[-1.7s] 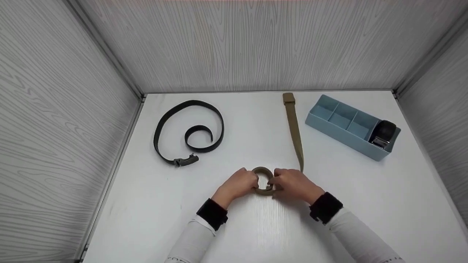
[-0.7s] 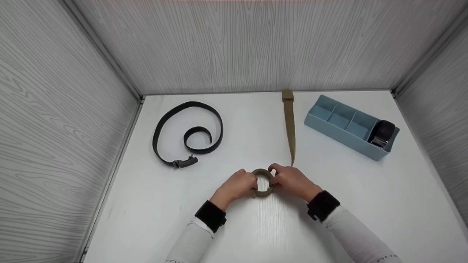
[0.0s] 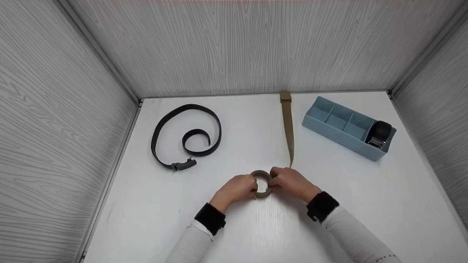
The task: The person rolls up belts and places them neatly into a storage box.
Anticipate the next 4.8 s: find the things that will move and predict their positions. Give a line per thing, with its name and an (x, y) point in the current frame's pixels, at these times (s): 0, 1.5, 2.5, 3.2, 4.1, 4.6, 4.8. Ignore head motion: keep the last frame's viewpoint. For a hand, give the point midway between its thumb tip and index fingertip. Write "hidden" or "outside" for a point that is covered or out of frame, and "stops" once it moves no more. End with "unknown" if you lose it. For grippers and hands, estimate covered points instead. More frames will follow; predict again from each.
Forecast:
tan canvas belt: (291, 150) (287, 155) (285, 158) (287, 159) stops

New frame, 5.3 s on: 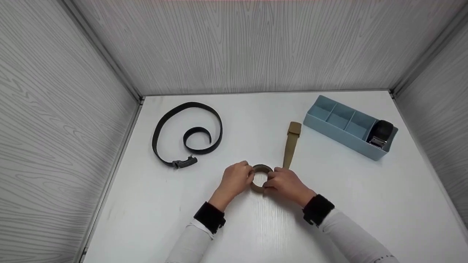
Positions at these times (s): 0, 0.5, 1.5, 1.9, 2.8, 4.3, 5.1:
tan canvas belt: (268, 169) (263, 171) (260, 184) (259, 183) (255, 176) (262, 171) (263, 171)
right hand: (261, 187) (263, 184) (281, 170) (294, 164) (253, 188) (263, 178) (265, 176)

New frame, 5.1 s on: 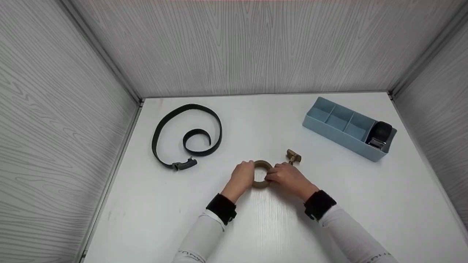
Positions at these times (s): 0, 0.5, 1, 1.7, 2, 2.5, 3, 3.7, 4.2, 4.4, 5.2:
tan canvas belt: (263, 172) (262, 172) (261, 174) (260, 175) (261, 176) (259, 173) (260, 175) (275, 165) (312, 136) (334, 123) (359, 120)
left hand: (248, 167) (247, 164) (248, 165) (248, 168) (248, 168) (246, 168) (247, 172) (253, 162) (239, 169) stops
right hand: (264, 177) (265, 176) (264, 179) (262, 182) (265, 177) (264, 175) (264, 177) (280, 167) (315, 138) (338, 122) (359, 115)

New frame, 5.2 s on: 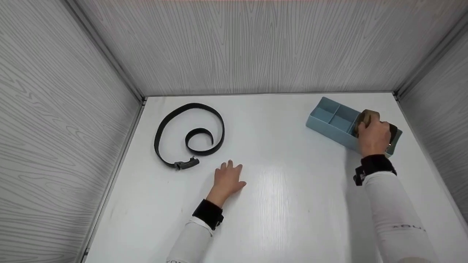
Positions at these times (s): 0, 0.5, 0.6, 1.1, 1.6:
left hand: (240, 171) (240, 170) (240, 170) (239, 170) (220, 150)
right hand: (364, 116) (356, 123) (355, 125) (347, 126) (306, 158)

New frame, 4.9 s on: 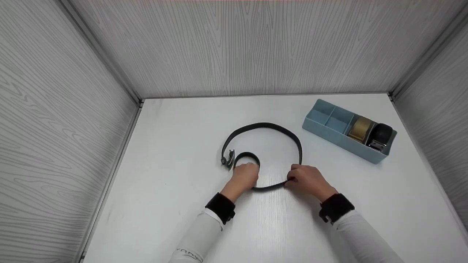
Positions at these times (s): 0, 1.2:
black belt with dark metal buckle: (259, 156) (269, 154)
left hand: (251, 171) (243, 181)
right hand: (284, 179) (302, 163)

